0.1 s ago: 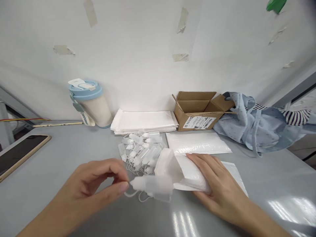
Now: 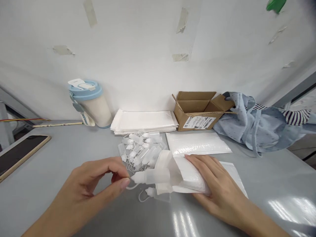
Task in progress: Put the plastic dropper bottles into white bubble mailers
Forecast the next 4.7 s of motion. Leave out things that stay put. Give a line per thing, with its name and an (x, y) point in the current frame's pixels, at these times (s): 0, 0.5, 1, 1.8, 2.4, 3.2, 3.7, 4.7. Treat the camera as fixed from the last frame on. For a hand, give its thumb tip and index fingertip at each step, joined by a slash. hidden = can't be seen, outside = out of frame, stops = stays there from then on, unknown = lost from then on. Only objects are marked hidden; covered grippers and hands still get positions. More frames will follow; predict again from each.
white bubble mailer: (197, 174) (192, 202) (198, 206) (188, 188) (199, 192) (199, 143) stops
left hand: (126, 176)/(124, 189) (144, 193)/(153, 206) (156, 201)/(159, 209) (153, 183)/(144, 201) (154, 209)/(167, 200) (184, 143)/(181, 149) (186, 149)/(184, 153) (148, 127)/(146, 122)
right hand: (196, 182)/(185, 159) (186, 207)/(171, 184) outside/(167, 189) (190, 206)/(168, 184) (189, 220)/(169, 205) (211, 153)/(198, 147) (207, 150)/(200, 150) (208, 154)/(199, 151)

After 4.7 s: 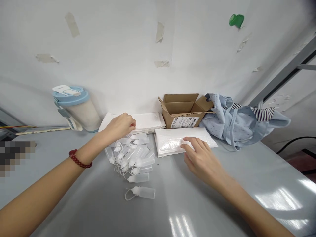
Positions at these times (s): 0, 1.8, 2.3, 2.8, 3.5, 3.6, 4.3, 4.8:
white bubble mailer: (138, 120) (166, 184) (180, 160) (181, 170) (177, 182) (177, 181) (179, 182) (180, 181)
plastic dropper bottle: (145, 192) hidden (144, 192) (137, 194) hidden hidden hidden hidden
right hand: (189, 151)/(182, 148) (161, 206)/(154, 172) (186, 166)/(174, 149) (178, 177)/(166, 157) (171, 189)/(159, 169) stops

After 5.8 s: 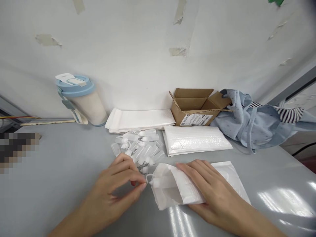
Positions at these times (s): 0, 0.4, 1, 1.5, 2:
white bubble mailer: (200, 184) (195, 200) (193, 204) (197, 193) (197, 192)
left hand: (141, 181)/(145, 189) (150, 197)/(145, 182) (144, 186)/(148, 183) (137, 170)/(135, 171) (133, 168)/(132, 175)
right hand: (187, 190)/(175, 168) (182, 209)/(169, 182) (181, 225)/(169, 185) (190, 199)/(174, 175) (190, 196)/(174, 175)

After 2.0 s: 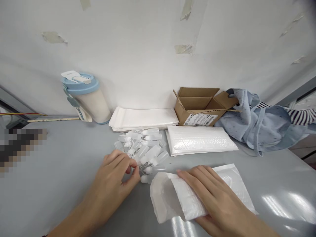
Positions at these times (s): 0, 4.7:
white bubble mailer: (201, 194) (195, 176)
left hand: (136, 166)/(135, 174) (168, 190)/(164, 206)
right hand: (194, 197)/(178, 175) (219, 204)/(205, 207)

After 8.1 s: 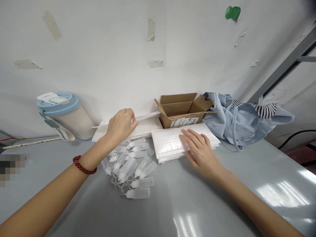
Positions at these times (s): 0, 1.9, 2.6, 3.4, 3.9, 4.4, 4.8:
white bubble mailer: (133, 120) (163, 191) (172, 184) (166, 193) (169, 185) (173, 180) (171, 200)
plastic dropper bottle: (126, 169) (126, 169) (135, 184) (149, 208) (164, 191) (164, 185) hidden
plastic dropper bottle: (139, 194) (139, 194) (139, 194) (138, 195) (137, 195) (130, 200) hidden
left hand: (133, 119)/(133, 119) (125, 193)/(127, 201) unknown
right hand: (190, 150)/(179, 138) (169, 215)/(158, 183) (179, 194)/(162, 171) (165, 221)/(157, 184) (184, 196)/(163, 173) (182, 192)/(165, 170) (181, 216)/(155, 189)

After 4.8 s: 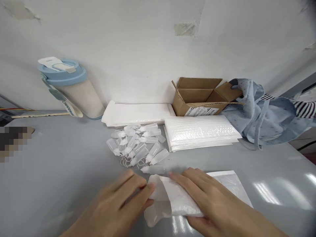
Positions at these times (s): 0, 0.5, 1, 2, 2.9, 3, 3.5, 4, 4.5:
white bubble mailer: (197, 196) (200, 204) (203, 189) (208, 208) (213, 212) (210, 209) (199, 207) (170, 199) (169, 203)
left hand: (145, 194)/(153, 189) (148, 203)/(160, 199) (141, 174)/(143, 181) (161, 216)/(164, 226) (156, 216)/(166, 223) (152, 208)/(155, 213) (163, 208)/(154, 218) (147, 211)/(148, 203) (147, 206)/(140, 204)
right hand: (195, 207)/(170, 178) (189, 211)/(168, 183) (192, 199)/(174, 171) (197, 222)/(167, 190) outside/(159, 192) outside/(163, 191) outside/(164, 191) (189, 207)/(168, 176) (190, 206)/(169, 175)

